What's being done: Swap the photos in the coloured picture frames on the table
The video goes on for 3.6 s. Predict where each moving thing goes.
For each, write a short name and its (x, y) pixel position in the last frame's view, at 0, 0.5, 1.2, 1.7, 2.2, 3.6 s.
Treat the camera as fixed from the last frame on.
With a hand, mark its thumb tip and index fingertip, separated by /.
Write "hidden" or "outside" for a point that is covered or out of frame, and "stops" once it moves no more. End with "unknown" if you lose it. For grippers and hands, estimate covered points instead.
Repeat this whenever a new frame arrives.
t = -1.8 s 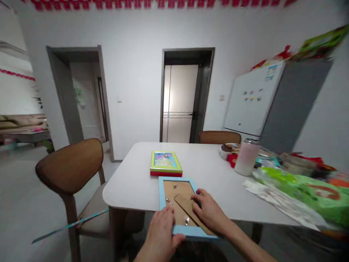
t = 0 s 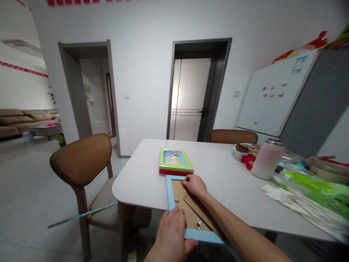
left hand: (196, 244)/(187, 216) (195, 243)/(186, 212) (194, 244)/(187, 216) (192, 240)/(186, 218) (189, 237)/(185, 217) (200, 245)/(202, 220)
right hand: (184, 181)/(185, 183) (185, 180)/(185, 182) (181, 199)/(177, 204) (182, 201)/(178, 205) (200, 229)/(190, 229) (229, 222)/(218, 219)

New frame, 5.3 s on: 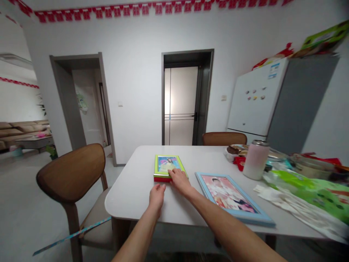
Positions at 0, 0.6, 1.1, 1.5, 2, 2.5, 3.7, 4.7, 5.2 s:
lime green picture frame: (169, 165) (186, 187) (181, 215) (180, 215) (179, 213) (177, 213) (177, 213) (177, 211) (187, 225)
brown backing board of the green frame: hidden hidden (181, 214) (180, 215) (178, 213) (176, 212) (176, 212) (176, 210) (168, 200)
left hand: (166, 182)/(163, 183) (185, 211)/(182, 193) (206, 247)/(208, 233) (195, 258)/(193, 232) (174, 256)/(173, 235) (174, 252)/(173, 234) (174, 251)/(173, 236) (174, 253)/(172, 222) (160, 209)/(155, 195)
right hand: (168, 178)/(168, 174) (200, 183)/(195, 172) (199, 214)/(194, 198) (201, 215)/(194, 207) (190, 203)/(186, 204) (184, 219)/(179, 218) (164, 207)/(162, 209) (178, 213)/(176, 205) (172, 202)/(169, 199)

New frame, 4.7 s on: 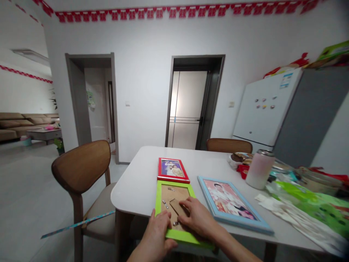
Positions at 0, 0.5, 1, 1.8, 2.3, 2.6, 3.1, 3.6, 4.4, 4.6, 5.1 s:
lime green picture frame: (180, 210) (190, 223) (181, 209) (187, 213) (189, 213) (197, 208) (200, 205) (192, 214) (197, 215) stops
brown backing board of the green frame: (179, 208) (173, 198) (138, 201) (134, 199) stops
photo of a woman in a pale gown on blue: hidden hidden (176, 206) (184, 209) (184, 210) (193, 206) (181, 186) (161, 205) (163, 205) (162, 201) (178, 195)
left hand: (176, 247)/(175, 220) (164, 206)/(160, 193) (127, 201)/(127, 193) (187, 236)/(176, 211) (191, 244)/(180, 215) (198, 238)/(188, 215) (183, 208)/(185, 189) (148, 217)/(142, 203) (159, 229)/(165, 211) (155, 217)/(163, 205) (171, 203)/(168, 192)
right hand: (181, 212)/(179, 205) (176, 200)/(173, 197) (190, 208)/(187, 200) (200, 207)/(199, 199) (205, 216)/(201, 199) (211, 206)/(205, 196) (203, 198)/(198, 189) (207, 214)/(204, 207) (191, 212)/(188, 205) (188, 210)/(184, 203) (191, 195)/(187, 191)

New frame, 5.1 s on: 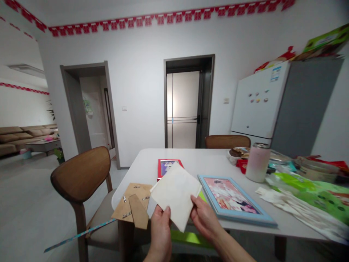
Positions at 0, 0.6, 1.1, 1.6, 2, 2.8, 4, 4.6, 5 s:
lime green picture frame: (194, 222) (194, 222) (194, 222) (194, 222) (194, 222) (194, 222) (189, 210) (187, 209) (186, 210)
brown backing board of the green frame: (133, 203) (133, 203) (133, 203) (133, 201) (137, 199) (188, 207) (189, 209) (186, 207) (186, 208)
photo of a woman in a pale gown on blue: (176, 194) (188, 205) (189, 207) (186, 207) (189, 208) hidden hidden hidden hidden
left hand: (169, 203)/(166, 193) (178, 235)/(175, 213) (185, 235)/(182, 219) (144, 227)/(148, 202) (127, 217)/(130, 204) (186, 229)/(188, 220) (189, 242)/(185, 221) (186, 241)/(182, 219) (183, 242)/(180, 217)
right hand: (189, 194)/(185, 190) (196, 200)/(188, 192) (196, 197)/(198, 199) (182, 200)/(181, 194) (139, 218)/(142, 202) (208, 222)/(199, 212) (200, 207)/(198, 208) (195, 233)/(187, 233) (177, 207)/(172, 208)

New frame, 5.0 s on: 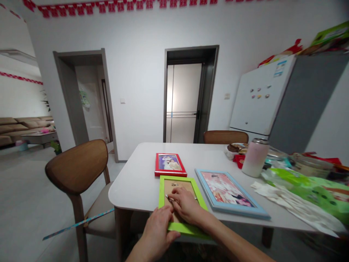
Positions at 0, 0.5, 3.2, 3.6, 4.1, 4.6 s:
lime green picture frame: (183, 203) (181, 203) (227, 187) stops
red picture frame with purple photo: (170, 164) (170, 164) (170, 164) (169, 162) (168, 177) (185, 199)
left hand: (178, 233)/(175, 209) (178, 234)/(176, 217) (209, 201)/(202, 187) (168, 184)/(164, 179) (163, 183)/(162, 179) (190, 227)/(193, 205)
right hand: (173, 199)/(169, 201) (171, 201)/(165, 202) (239, 183)/(235, 177) (172, 176)/(169, 166) (168, 195)/(164, 189) (198, 185)/(187, 181)

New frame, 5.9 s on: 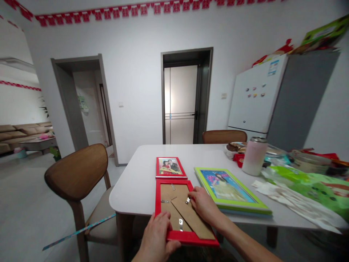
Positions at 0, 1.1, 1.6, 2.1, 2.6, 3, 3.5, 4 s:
red picture frame with purple photo: (182, 210) (180, 209) (180, 208) (181, 208) (187, 216) (183, 206) (182, 205) (185, 203)
brown backing board of the red frame: (182, 208) (180, 207) (179, 207) (178, 206) (175, 198) (144, 202) (143, 201) (139, 203)
left hand: (178, 244)/(174, 217) (179, 245)/(174, 220) (181, 246)/(174, 219) (179, 242)/(176, 219) (166, 207)/(163, 194) (132, 200)/(132, 192) (131, 204)/(128, 193) (197, 219)/(195, 201)
right hand: (191, 198)/(188, 199) (164, 198)/(163, 201) (173, 187)/(173, 187) (185, 212)/(184, 205) (181, 201)/(178, 194) (196, 203)/(193, 196) (202, 207)/(197, 194) (198, 195)/(200, 182)

